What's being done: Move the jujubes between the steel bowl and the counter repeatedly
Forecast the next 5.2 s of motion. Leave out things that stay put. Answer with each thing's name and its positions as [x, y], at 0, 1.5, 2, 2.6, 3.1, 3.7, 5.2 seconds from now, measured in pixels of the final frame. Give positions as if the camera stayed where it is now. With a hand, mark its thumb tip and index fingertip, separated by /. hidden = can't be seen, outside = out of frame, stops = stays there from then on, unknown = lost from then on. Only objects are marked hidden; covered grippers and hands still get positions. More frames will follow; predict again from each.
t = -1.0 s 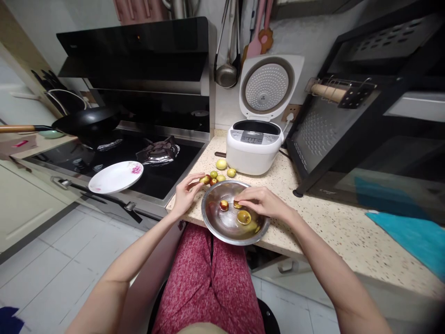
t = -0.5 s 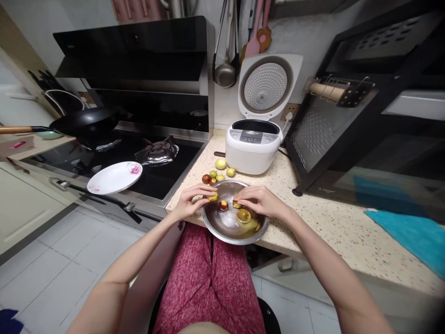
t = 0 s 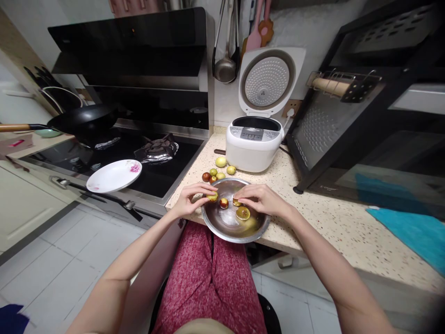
red-brown jujube: [207, 176] [203, 180] [203, 177] [218, 204] [216, 221] stops
yellow brown-spotted jujube: [213, 196] [233, 221] stops
yellow jujube: [231, 170] [231, 170] [231, 170] [231, 170] [231, 170] [231, 170] [224, 210]
mottled yellow-brown jujube: [237, 201] [235, 203] [236, 203] [237, 202] [236, 201] [224, 200] [224, 200]
left hand: [210, 199]/[215, 195] [207, 187]/[211, 175] [201, 183]/[208, 175] [206, 198]/[219, 201] [204, 190]/[217, 188] [203, 185]/[215, 181] [206, 205]/[215, 211]
right hand: [238, 201]/[232, 202] [238, 201]/[232, 203] [237, 201]/[232, 202] [238, 200]/[231, 202] [238, 201]/[232, 201] [242, 188]/[236, 186] [229, 217]/[216, 210]

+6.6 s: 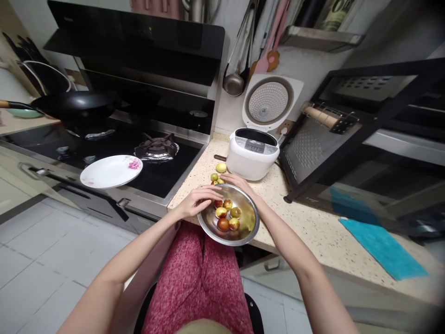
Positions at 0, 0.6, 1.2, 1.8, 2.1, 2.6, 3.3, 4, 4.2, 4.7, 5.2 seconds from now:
dark red jujube: hidden hidden hidden hidden hidden [208, 178] [213, 198] stops
pale yellow jujube: [221, 180] [229, 177] [214, 205] [215, 209] stops
left hand: [212, 202]/[223, 202] [208, 198]/[221, 196] [206, 200]/[216, 200] [207, 183]/[212, 177] [214, 191]/[221, 184] [208, 182]/[213, 177] [211, 195]/[216, 191] [209, 189]/[214, 190] [206, 186]/[212, 188] [204, 186]/[212, 189] [209, 194]/[215, 194]
right hand: [225, 186]/[218, 178] [231, 184]/[227, 174] [218, 209]/[209, 206] [229, 190]/[219, 189] [229, 187]/[223, 186] [231, 190]/[221, 186] [233, 190]/[220, 186] [229, 182]/[221, 180] [221, 176]/[213, 176] [217, 179]/[211, 180] [223, 210]/[212, 206]

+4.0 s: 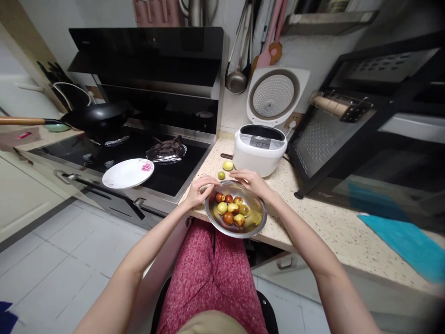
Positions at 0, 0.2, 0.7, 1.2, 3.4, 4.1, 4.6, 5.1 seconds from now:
large pale yellow jujube: [228, 165] [228, 165] [228, 165] [228, 165] [234, 192] [233, 190] [231, 186] [231, 186]
green jujube: [221, 175] [221, 175] [222, 175] hidden hidden [219, 212] stops
left hand: [215, 187]/[221, 187] [212, 183]/[218, 185] [211, 184]/[219, 187] [216, 192]/[222, 192] [223, 229]/[232, 205] [214, 186]/[219, 180] [216, 194]/[223, 187] [217, 196]/[225, 186]
right hand: [236, 179]/[227, 178] [228, 174]/[220, 174] [224, 177]/[218, 178] [229, 206]/[219, 203] [233, 198]/[226, 188] [243, 192]/[237, 185] [254, 224]/[250, 216] [233, 239]/[229, 229]

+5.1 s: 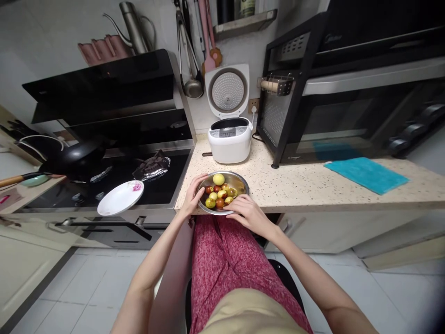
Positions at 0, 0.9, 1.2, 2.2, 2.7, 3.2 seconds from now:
steel bowl: [223, 192] [220, 185] [218, 180] [216, 170] [223, 170] [227, 166]
left hand: [204, 188]/[209, 178] [210, 184]/[211, 169] [214, 182]/[217, 171] [210, 181]/[211, 170] [214, 184]/[213, 174] [215, 186]/[213, 173]
right hand: [226, 217]/[222, 211] [224, 194]/[222, 199] [220, 184]/[218, 189] [211, 164]/[215, 164] [218, 165]/[222, 167] [217, 161]/[223, 163]

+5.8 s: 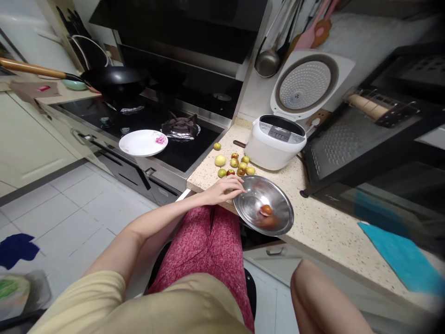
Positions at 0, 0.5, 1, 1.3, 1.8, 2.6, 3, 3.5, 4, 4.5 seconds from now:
steel bowl: [263, 205] [254, 201] stops
dark red jujube: hidden hidden hidden hidden hidden hidden hidden [231, 172] [236, 178] [242, 199]
yellow jujube: [250, 171] [250, 171] [250, 171] [250, 171] [249, 176] [247, 186] [245, 190] [247, 190] [252, 190] [252, 190]
left hand: [242, 193]/[247, 197] [235, 185]/[232, 197] [230, 174]/[238, 172] [228, 179]/[236, 175] [228, 178]/[233, 171] [227, 181]/[237, 175] [228, 179]/[235, 175] [228, 175]/[236, 170] [228, 183]/[239, 178] [229, 181]/[240, 179]

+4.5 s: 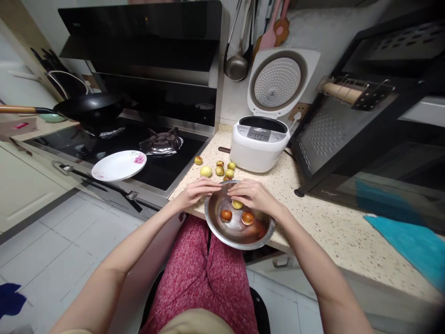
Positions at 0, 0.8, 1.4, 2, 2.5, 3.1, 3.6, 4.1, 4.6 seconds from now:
steel bowl: [240, 215] [240, 215] [240, 215] [240, 215] [227, 212] stops
green jujube: hidden [209, 192] [216, 195] [224, 206] stops
mottled yellow-brown jujube: [229, 173] [229, 173] [229, 173] [229, 173] [229, 173] [230, 176] [230, 178] [226, 190] [212, 207]
left hand: [211, 194]/[222, 190] [213, 204]/[212, 182] [216, 199]/[222, 199] [213, 206]/[223, 210] [199, 192]/[203, 209] [201, 191]/[206, 208] [202, 190]/[208, 209] [202, 190]/[209, 207] [201, 173]/[209, 169]
right hand: [231, 198]/[225, 198] [231, 200]/[223, 197] [231, 200]/[222, 197] [232, 194]/[224, 187] [235, 177]/[229, 175] [230, 180]/[221, 177] [232, 184]/[223, 175] [229, 193]/[217, 188] [230, 191]/[219, 188]

